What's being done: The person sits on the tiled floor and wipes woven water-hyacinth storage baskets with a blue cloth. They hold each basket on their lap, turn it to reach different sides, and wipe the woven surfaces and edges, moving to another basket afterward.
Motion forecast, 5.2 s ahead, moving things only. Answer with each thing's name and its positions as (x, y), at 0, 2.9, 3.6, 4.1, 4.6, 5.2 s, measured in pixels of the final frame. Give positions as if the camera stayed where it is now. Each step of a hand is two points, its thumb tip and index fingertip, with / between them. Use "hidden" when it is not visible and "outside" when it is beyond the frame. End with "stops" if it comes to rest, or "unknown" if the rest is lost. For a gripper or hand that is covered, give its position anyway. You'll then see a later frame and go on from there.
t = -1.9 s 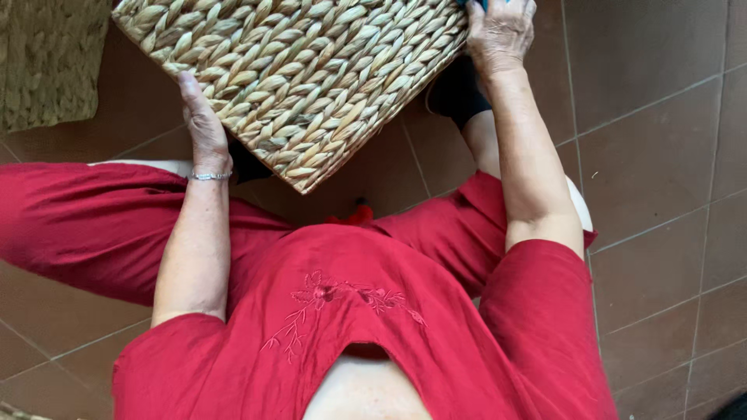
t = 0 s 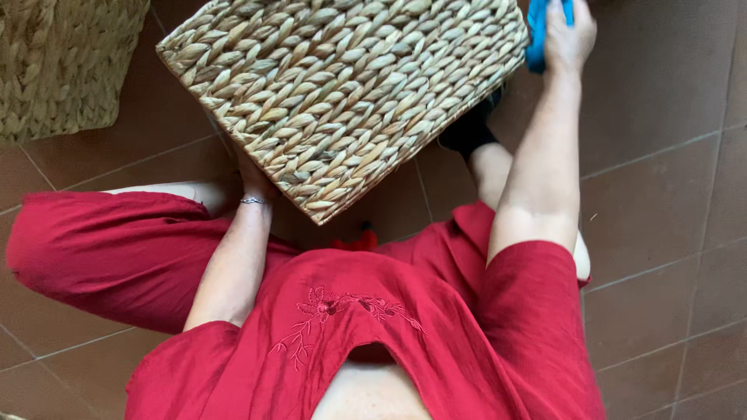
woven water-hyacinth basket: (338, 87) outside stops
woven water-hyacinth basket: hidden outside hidden hidden outside (453, 63)
blue cloth: (540, 33) outside (637, 85) (689, 58) outside (400, 221)
left hand: (228, 130)/(260, 114) outside outside unknown
right hand: outside outside (669, 75)/(655, 71) unknown

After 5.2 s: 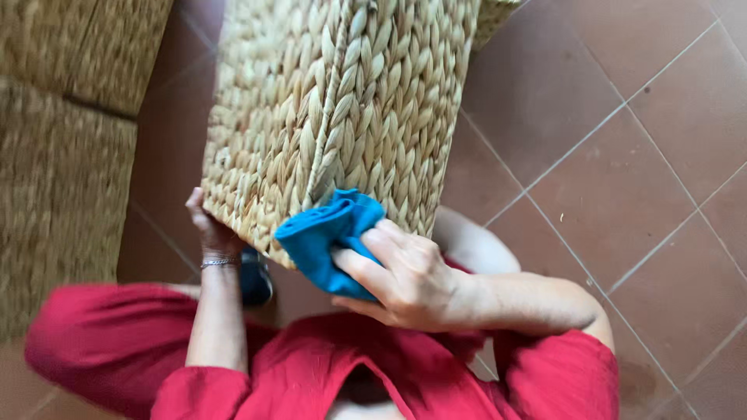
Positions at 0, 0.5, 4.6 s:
woven water-hyacinth basket: (333, 117) (318, 146) (321, 207)
blue cloth: (330, 239) (223, 208) (461, 116)
left hand: (198, 186)/(231, 160) (213, 212)/(249, 193) (265, 261)/(261, 253)
right hand: (342, 296)/(342, 252) (246, 261)/(234, 212) (440, 115)/(438, 88)

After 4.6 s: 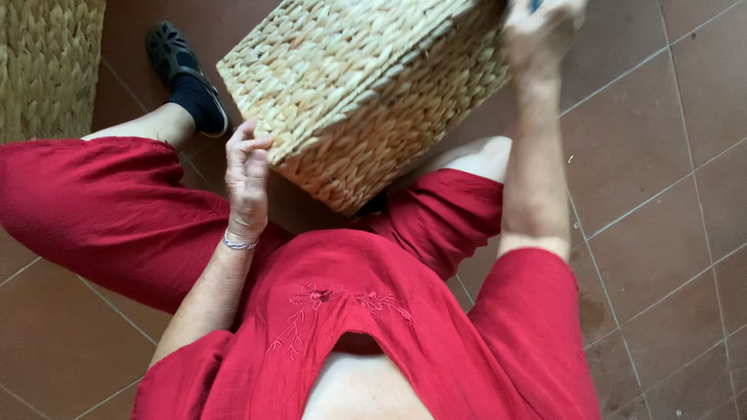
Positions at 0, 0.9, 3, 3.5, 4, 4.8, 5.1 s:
woven water-hyacinth basket: (362, 87) (373, 83) (360, 81) (376, 80) (369, 92) (355, 75) (358, 70)
blue cloth: (533, 6) (554, 13) hidden (218, 46) (274, 55) (360, 69) (303, 129)
left hand: (270, 154)/(267, 144) (272, 128)/(275, 113) (279, 137)/(264, 120) (281, 141)/(263, 126) (278, 135)/(262, 119) (252, 102)/(259, 90) (256, 118)/(263, 113)
right hand: (506, 1)/outside outside unknown

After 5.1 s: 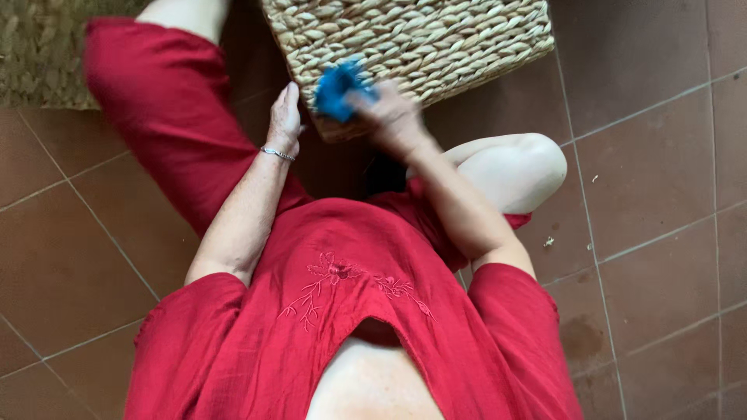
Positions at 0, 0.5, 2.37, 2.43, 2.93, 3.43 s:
woven water-hyacinth basket: (403, 49) (403, 84) (346, 101) (345, 101) (341, 112) (359, 101)
blue cloth: (342, 91) (395, 63) (455, 97) (471, 101) (477, 109) (477, 109)
right hand: (373, 116)/(351, 98) (396, 112)/(391, 80) (442, 112)/(453, 104) (457, 122)/(468, 114) (540, 235)/(546, 233) (555, 120)/(562, 113)

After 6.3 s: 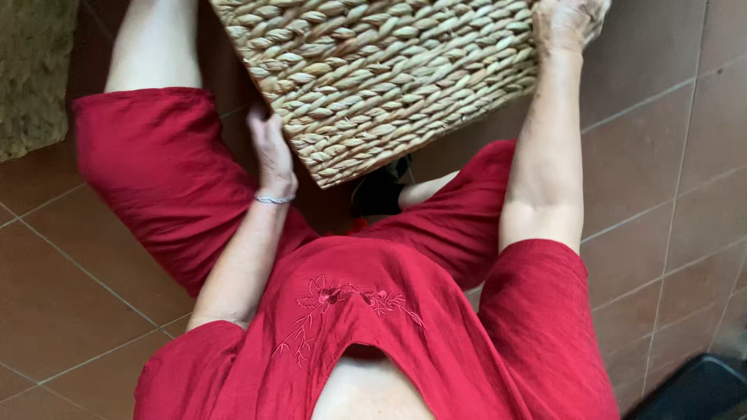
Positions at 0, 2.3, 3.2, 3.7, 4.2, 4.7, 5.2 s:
woven water-hyacinth basket: (379, 70) (387, 40) (382, 44) (449, 64) (436, 52) outside outside
blue cloth: hidden (483, 23) (390, 67) (325, 97) outside (440, 6) (399, 35)
left hand: (273, 115)/(259, 95) (335, 123)/(313, 98) (253, 10)/outside outside outside/(301, 9) outside outside
right hand: outside (472, 49)/(483, 9) unknown

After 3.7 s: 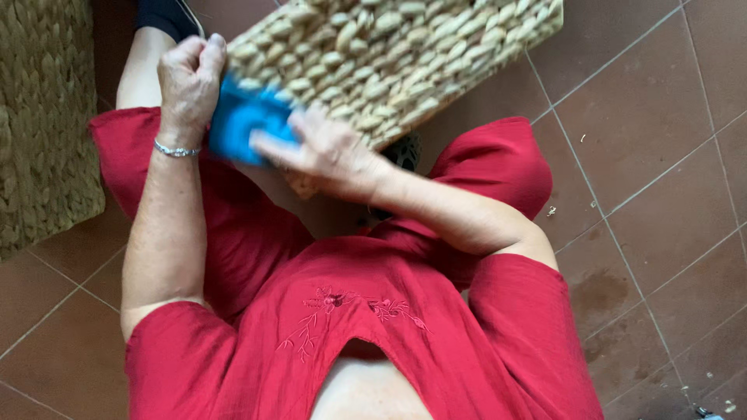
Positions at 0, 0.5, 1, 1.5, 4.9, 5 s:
woven water-hyacinth basket: (379, 76) (366, 70) (392, 10) (390, 3) (332, 87) (333, 86)
blue cloth: (251, 125) outside (336, 33) (315, 64) (425, 25) (384, 35)
left hand: (219, 38)/(223, 61) (242, 44)/(247, 69) (243, 26)/(245, 46) (244, 15)/(247, 37) (221, 42)/(222, 69) (220, 42)/(221, 70)
right hand: (308, 136)/(271, 119) outside (398, 70)/(359, 41) (369, 99)/(334, 69) (413, 43)/(421, 10) (396, 64)/(397, 32)

